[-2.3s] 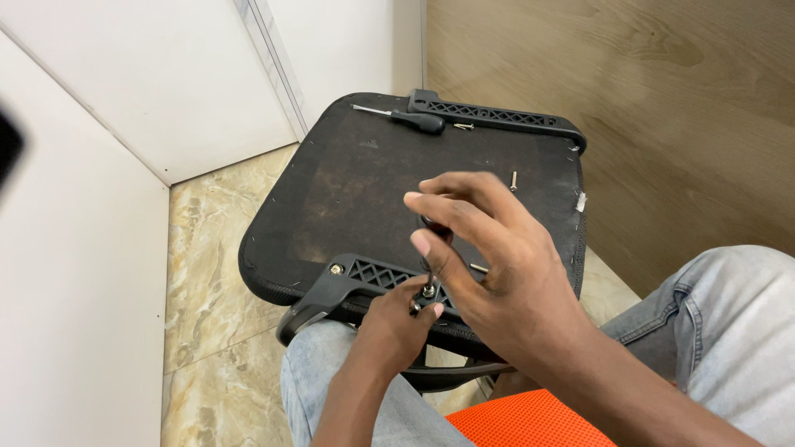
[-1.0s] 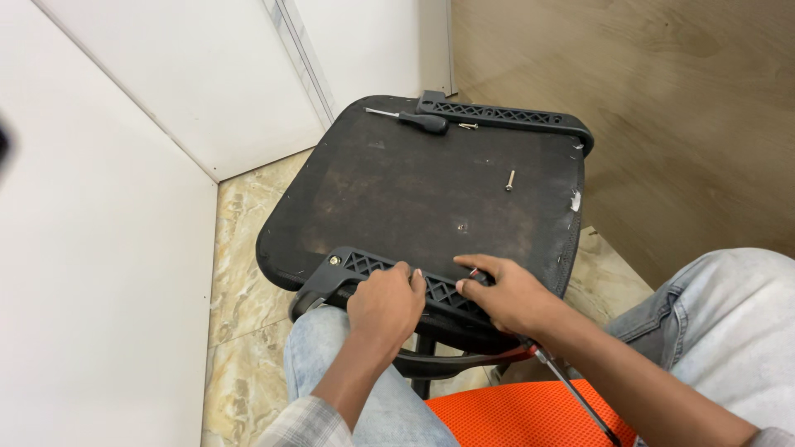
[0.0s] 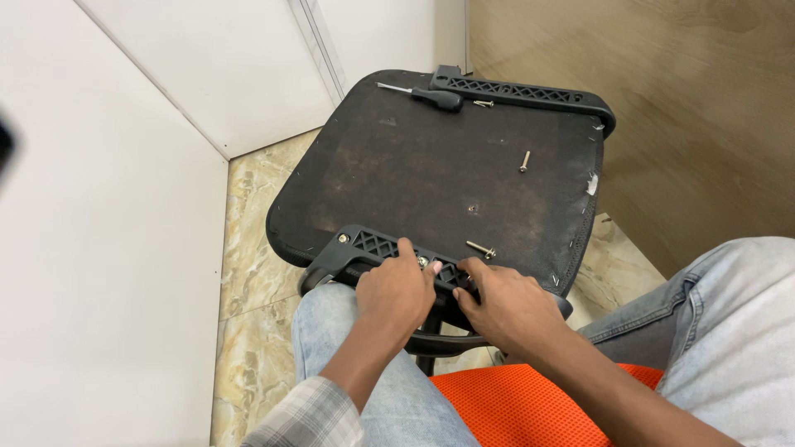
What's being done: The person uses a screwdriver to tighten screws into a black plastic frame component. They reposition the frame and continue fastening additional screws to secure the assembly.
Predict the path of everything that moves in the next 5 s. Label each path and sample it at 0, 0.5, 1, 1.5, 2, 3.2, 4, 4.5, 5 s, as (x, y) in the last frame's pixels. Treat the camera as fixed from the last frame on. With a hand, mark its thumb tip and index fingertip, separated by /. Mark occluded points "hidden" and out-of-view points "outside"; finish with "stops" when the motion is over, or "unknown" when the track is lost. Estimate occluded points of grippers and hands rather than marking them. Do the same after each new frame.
silver screw: (422, 262) (422, 262) (422, 261) hidden hidden (414, 243) hidden hidden (533, 187)
silver screw: hidden hidden hidden hidden hidden hidden hidden (450, 248) (548, 190)
left hand: (437, 263)/(408, 266) (421, 248)/(412, 278) (433, 261)/(411, 263) (435, 250)/(408, 285) (436, 251)/(413, 262) (426, 241)/(404, 258) (429, 208)/(443, 202) (447, 238)/(455, 226) (344, 258)/(322, 233)
right hand: (456, 293)/(465, 274) (459, 299)/(469, 283) (458, 296)/(468, 282) (460, 299)/(470, 291) (461, 302)/(470, 293) (461, 299)/(468, 287) stops

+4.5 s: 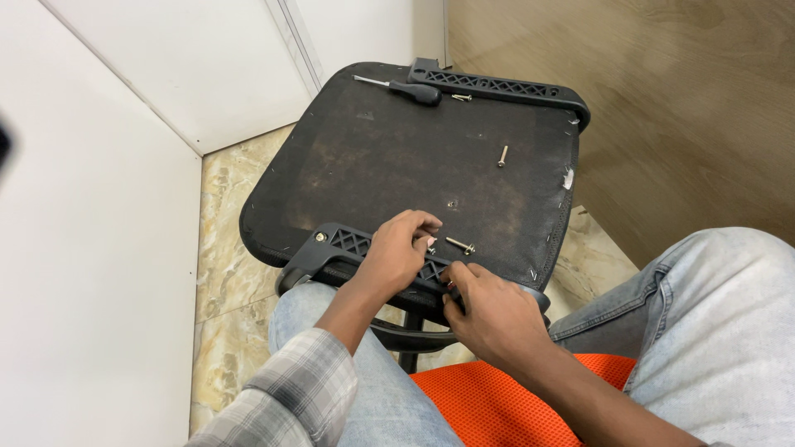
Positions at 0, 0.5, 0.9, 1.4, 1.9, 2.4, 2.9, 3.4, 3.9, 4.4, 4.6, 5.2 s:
black chair seat with armrest frames: (412, 180) (412, 179) (407, 181) (419, 182) (428, 195) (433, 198) (431, 191) (434, 195) (426, 203) (432, 200) (430, 200) (427, 204)
red and black screwdriver: hidden hidden hidden hidden (627, 269) (585, 298) (562, 293) (569, 297) (562, 305) stops
black-handled flat screwdriver: (400, 88) (400, 88) (400, 88) (400, 88) (400, 88) (400, 88) (400, 88) (400, 88) (318, 309) (314, 304) (314, 310) (409, 206)
silver screw: (431, 250) (529, 187) stops
left hand: (429, 238)/(437, 226) (326, 261)/(302, 236) (339, 276)/(307, 250) (393, 298)/(357, 272) (491, 332)/(470, 309) (501, 315)/(451, 265) (502, 320)/(460, 265) (498, 314)/(463, 270) (325, 243)/(281, 259) (315, 277)/(309, 267) (307, 277)/(304, 267) (428, 195)/(417, 152)
right hand: (450, 303)/(455, 290) (446, 301)/(452, 285) (452, 296)/(464, 277) (533, 268)/(524, 242) (579, 225)/(572, 186) (490, 242)/(483, 216) (477, 252)/(483, 240) (486, 253)/(490, 244) (487, 253)/(482, 241) stops

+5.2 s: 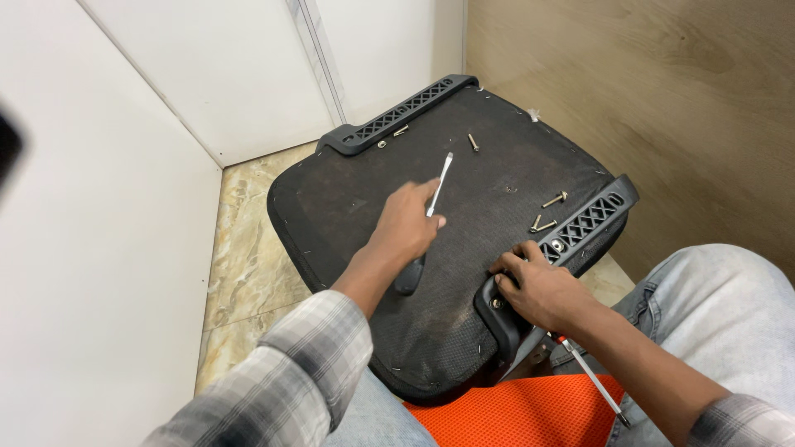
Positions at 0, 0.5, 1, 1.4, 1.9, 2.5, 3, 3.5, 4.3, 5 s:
black chair seat with armrest frames: (441, 230) (438, 228) (435, 229) (417, 228) (421, 223) (427, 226) (431, 223) (423, 230) (411, 224) (413, 225)
red and black screwdriver: (564, 340) (565, 342) (537, 332) (542, 256) (515, 262) (512, 273) (521, 280) (518, 275) (518, 269) (526, 275)
black-handled flat screwdriver: (424, 231) (461, 237) (485, 238) (493, 241) stops
left hand: (444, 223)/(436, 180) (469, 297)/(450, 247) (485, 307)/(489, 279) (497, 325)/(486, 292) (494, 312)/(493, 295) (500, 303)/(497, 295) (504, 334)/(492, 290) (504, 365)/(484, 305) (503, 399)/(483, 371) (479, 369)/(469, 349)
right hand: (499, 278)/(496, 267) (499, 278)/(497, 265) (516, 253)/(518, 251) (546, 199)/(548, 201) (509, 242)/(507, 215) (509, 272)/(496, 237) (497, 280)/(480, 231) (517, 274)/(506, 232) (514, 264)/(516, 227) (535, 263)/(536, 243)

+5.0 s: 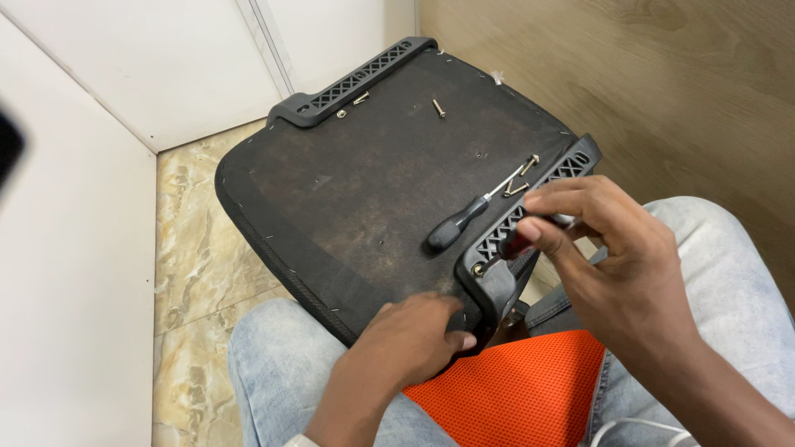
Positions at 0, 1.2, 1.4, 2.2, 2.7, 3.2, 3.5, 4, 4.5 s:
black chair seat with armrest frames: (391, 199) (448, 230) stops
red and black screwdriver: (518, 243) (497, 243) (499, 241) (509, 242) (502, 244) (502, 257) (509, 260) (527, 271) (531, 263)
left hand: (470, 345)/(456, 325) (503, 261)/(496, 240) (510, 260)/(508, 219) (513, 266)/(509, 227) (505, 271)/(499, 228) (506, 270)/(505, 237) (504, 286)/(507, 251) (528, 287)/(527, 246) (523, 278)/(521, 244)
right hand: (527, 229)/(526, 208) (499, 270)/(487, 226) (493, 263)/(486, 212) (500, 262)/(499, 222) (492, 273)/(486, 225) (495, 283)/(486, 240) (507, 285)/(490, 248) (529, 296)/(519, 264) (535, 292)/(524, 248)

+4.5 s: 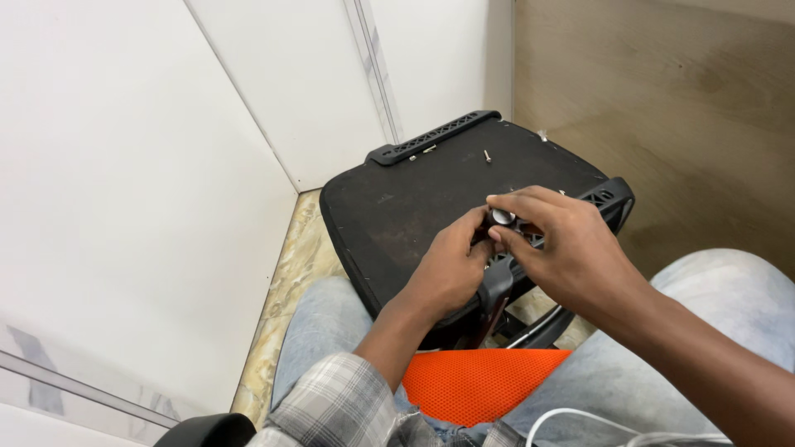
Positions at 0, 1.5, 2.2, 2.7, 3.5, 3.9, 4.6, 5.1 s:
red and black screwdriver: (499, 221) (500, 214) (490, 217) (485, 218) (483, 219) (488, 224) stops
left hand: (497, 237)/(502, 215) (491, 237)/(489, 213) (497, 234)/(489, 205) (493, 233)/(492, 211) (485, 231)/(487, 208) (488, 244)/(486, 220) (492, 235)/(486, 209) (489, 240)/(481, 216)
right hand: (492, 234)/(488, 204) (484, 229)/(482, 195) (481, 233)/(478, 198) (476, 233)/(472, 202) (471, 236)/(468, 206) (470, 239)/(470, 212) (473, 232)/(469, 199) (476, 239)/(475, 211)

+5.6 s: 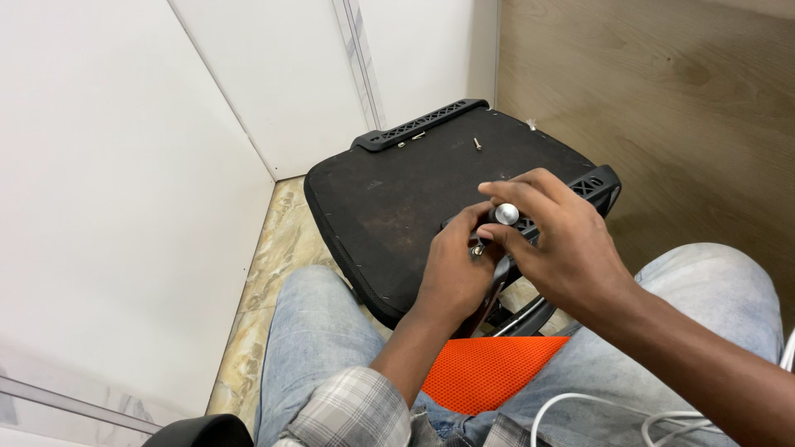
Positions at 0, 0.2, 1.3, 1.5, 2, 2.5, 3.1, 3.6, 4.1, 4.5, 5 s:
left hand: (504, 237)/(498, 206) (501, 239)/(493, 214) (496, 234)/(490, 203) (500, 240)/(490, 211) (497, 234)/(492, 200) (492, 237)/(488, 212) (497, 232)/(493, 199) (490, 240)/(486, 224) (494, 242)/(486, 218) (495, 240)/(490, 224) (497, 232)/(489, 197)
right hand: (489, 235)/(487, 197) (481, 239)/(480, 210) (485, 235)/(484, 203) (486, 235)/(491, 201) (489, 234)/(483, 203) (480, 237)/(479, 207) (491, 228)/(483, 197) (478, 238)/(472, 205) (488, 241)/(482, 209) (484, 241)/(477, 210) (487, 235)/(473, 199)

